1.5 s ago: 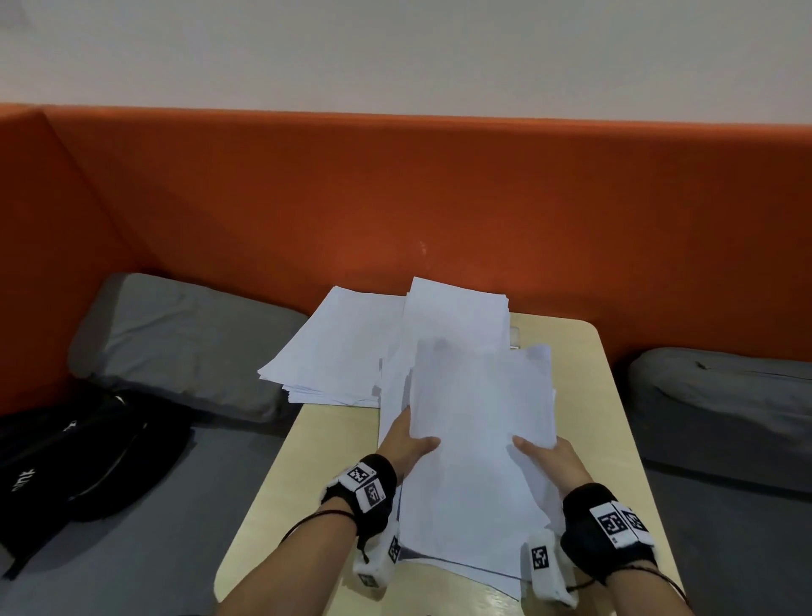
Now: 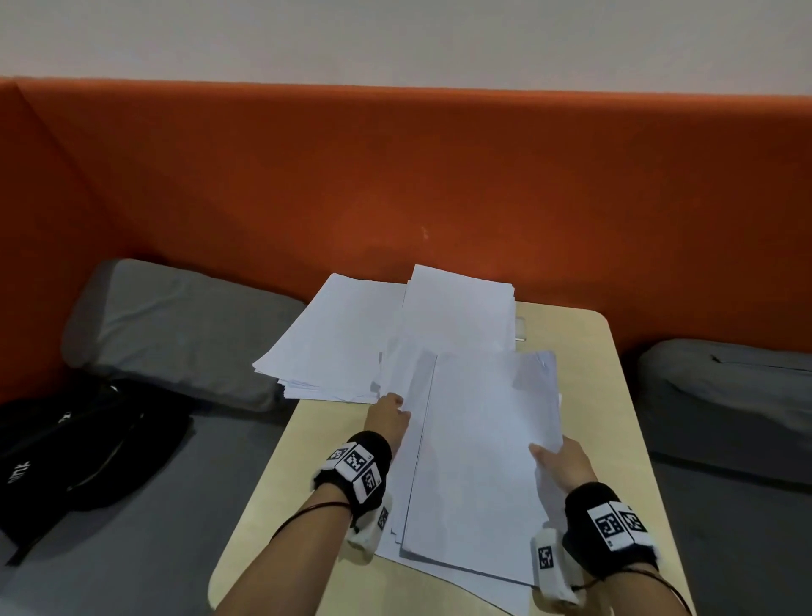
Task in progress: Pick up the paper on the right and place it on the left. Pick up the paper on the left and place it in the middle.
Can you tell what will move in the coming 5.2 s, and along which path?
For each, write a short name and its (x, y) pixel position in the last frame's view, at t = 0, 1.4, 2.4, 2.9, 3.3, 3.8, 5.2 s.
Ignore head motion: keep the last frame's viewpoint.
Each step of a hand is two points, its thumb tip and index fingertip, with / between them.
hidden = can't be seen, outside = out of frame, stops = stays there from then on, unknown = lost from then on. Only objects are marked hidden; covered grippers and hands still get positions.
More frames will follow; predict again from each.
stack of white paper: (482, 460) (483, 459) (486, 459) (487, 459) (484, 459) (488, 447) (502, 367)
left hand: (401, 415)/(409, 415) (410, 409)/(406, 399) (408, 411)/(404, 392) (401, 417)/(399, 395) (398, 415)/(383, 383) (407, 416)/(393, 416) (446, 333)/(448, 327)
right hand: (532, 448)/(541, 447) (533, 450)/(539, 449) (533, 449)/(542, 447) (534, 449)/(541, 448) (533, 450)/(542, 448) (554, 450)/(561, 448) (554, 350)/(556, 346)

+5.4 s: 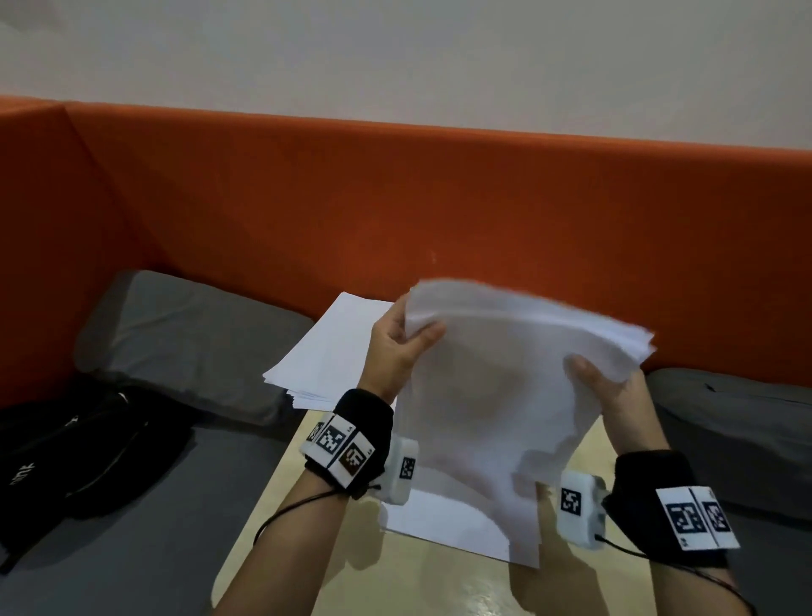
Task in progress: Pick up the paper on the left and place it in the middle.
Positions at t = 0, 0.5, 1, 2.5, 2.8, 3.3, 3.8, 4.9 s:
stack of white paper: (501, 387) (511, 395) (479, 471) (511, 411) (542, 403) (480, 472) (526, 345) (490, 395)
left hand: (443, 326)/(438, 301) (473, 403)/(468, 400) (398, 446)/(413, 423) (423, 389)/(433, 388) (401, 403)/(410, 374) (447, 444)/(427, 415) (453, 341)/(436, 309) (447, 323)/(424, 297)
right hand: (561, 358)/(565, 333) (542, 412)/(547, 396) (533, 462)/(537, 463) (563, 427)/(565, 415) (592, 426)/(597, 412) (527, 472)/(531, 460) (565, 375)/(569, 355) (539, 361)/(545, 343)

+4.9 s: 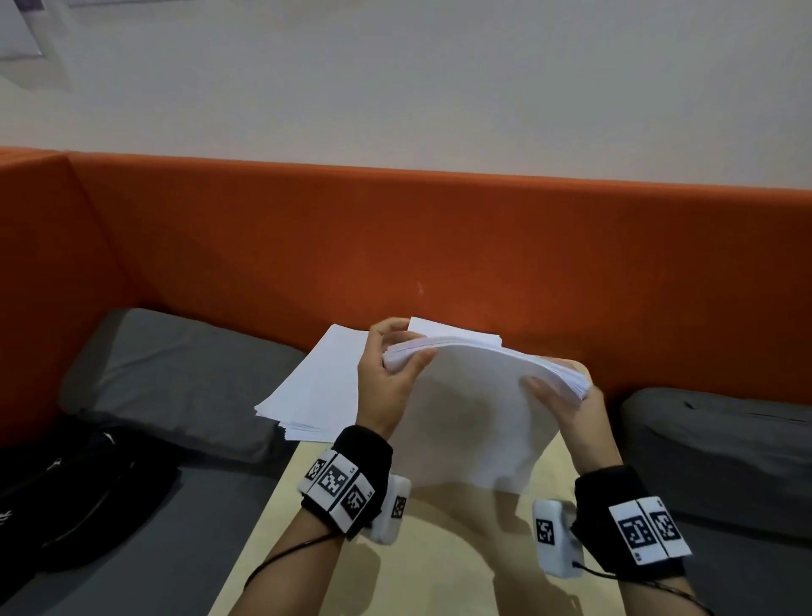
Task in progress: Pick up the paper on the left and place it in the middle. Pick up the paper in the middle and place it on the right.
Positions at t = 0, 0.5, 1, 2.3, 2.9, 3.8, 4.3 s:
stack of white paper: (476, 413) (473, 418) (473, 414) (488, 402) (467, 382) (459, 361) (455, 361)
left hand: (433, 347)/(411, 323) (421, 330)/(409, 322) (407, 327)/(392, 315) (382, 379)/(384, 372) (384, 379)/(387, 372) (400, 395)/(388, 384) (406, 415)/(386, 393)
right hand: (519, 379)/(524, 362) (539, 347)/(537, 345) (549, 346)/(527, 346) (569, 396)/(570, 380) (542, 397)/(600, 385) (498, 374)/(515, 358) (426, 432)/(445, 404)

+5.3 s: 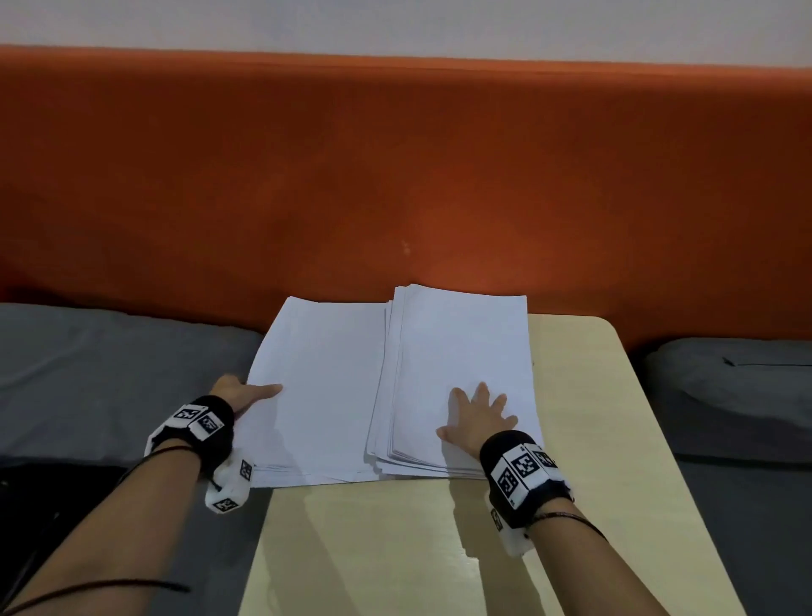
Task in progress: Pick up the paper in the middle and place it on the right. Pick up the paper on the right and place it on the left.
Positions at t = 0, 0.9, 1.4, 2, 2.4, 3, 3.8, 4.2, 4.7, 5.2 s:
stack of white paper: (320, 387) (320, 374) (366, 373) (515, 559) (514, 551) (510, 563) outside stops
thin bunch of white sheets: hidden hidden hidden hidden hidden hidden (506, 510) (511, 508) (525, 517) (535, 496)
left hand: (281, 394)/(254, 396) (289, 386)/(290, 363) (297, 400)/(289, 356) (445, 533)/(401, 466) (454, 530)/(405, 464) (435, 522)/(382, 466) (423, 494)/(401, 454) (424, 502)/(412, 464) (492, 518)/(479, 482) (451, 495)/(438, 468)
right hand: (441, 429)/(455, 395) (368, 437)/(392, 395) (457, 367)/(451, 358) (543, 536)/(577, 490) (541, 537)/(579, 485) (540, 519)/(547, 505) (587, 525)/(580, 505) (610, 525)/(595, 515) (582, 533)/(581, 499) (600, 524)/(590, 493)

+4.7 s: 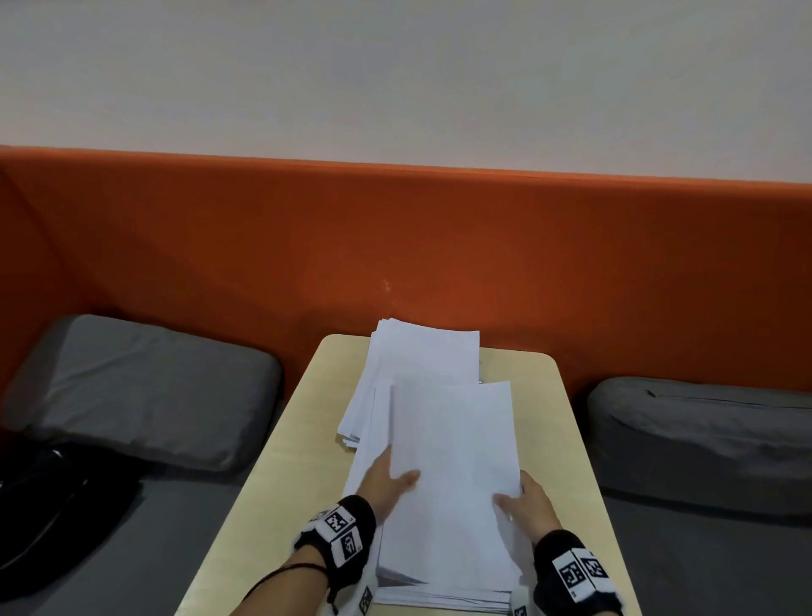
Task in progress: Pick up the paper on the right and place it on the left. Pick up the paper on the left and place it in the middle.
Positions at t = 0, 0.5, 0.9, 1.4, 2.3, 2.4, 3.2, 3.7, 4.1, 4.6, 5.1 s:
thin bunch of white sheets: (452, 480) (463, 468) (457, 488) (457, 491) (492, 377) (482, 390) (466, 452) (444, 477) (443, 485) (445, 486) (459, 432)
left hand: (420, 469)/(416, 446) (393, 453)/(388, 439) (379, 472)/(364, 445) (406, 473)/(397, 455) (418, 403)/(414, 386) (416, 409)/(407, 385) (378, 457)/(367, 446) (368, 457)/(372, 434) (374, 461)/(376, 451) (388, 464)/(382, 458) (392, 412)/(402, 402)
right hand: (498, 499)/(504, 479) (509, 488)/(507, 469) (504, 504)/(507, 492) (505, 507)/(509, 495) (522, 406)/(544, 423) (512, 419)/(520, 416) (509, 430)/(516, 423) (503, 460)/(505, 452) (504, 465)/(502, 458) (501, 460)/(500, 450) (512, 430)/(523, 408)

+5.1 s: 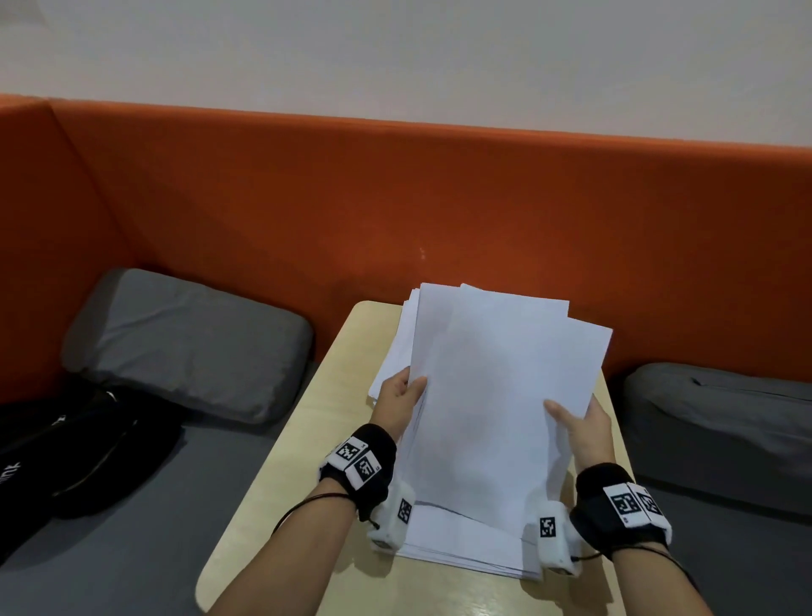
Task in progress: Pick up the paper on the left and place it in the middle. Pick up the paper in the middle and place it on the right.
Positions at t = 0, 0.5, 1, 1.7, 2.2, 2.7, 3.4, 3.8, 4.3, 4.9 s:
thin bunch of white sheets: (492, 404) (513, 339) (533, 368) (488, 459) (487, 459) (498, 449) (509, 358) (515, 381) (474, 472) (473, 467)
left hand: (425, 378)/(436, 369) (437, 331)/(444, 320) (422, 384)/(421, 374) (413, 433)/(405, 421) (418, 425)/(420, 410) (430, 420)/(425, 376) (452, 331)/(438, 302) (419, 358)/(425, 353) (415, 427)/(401, 405) (413, 420)/(407, 433)
right hand: (547, 406)/(559, 385) (563, 352)/(572, 334) (573, 385)/(577, 381) (551, 454)/(548, 451) (559, 458)/(548, 460) (558, 453)/(553, 447) (563, 353)/(580, 334) (564, 394)/(566, 392) (540, 462)/(535, 460) (546, 464)/(537, 465)

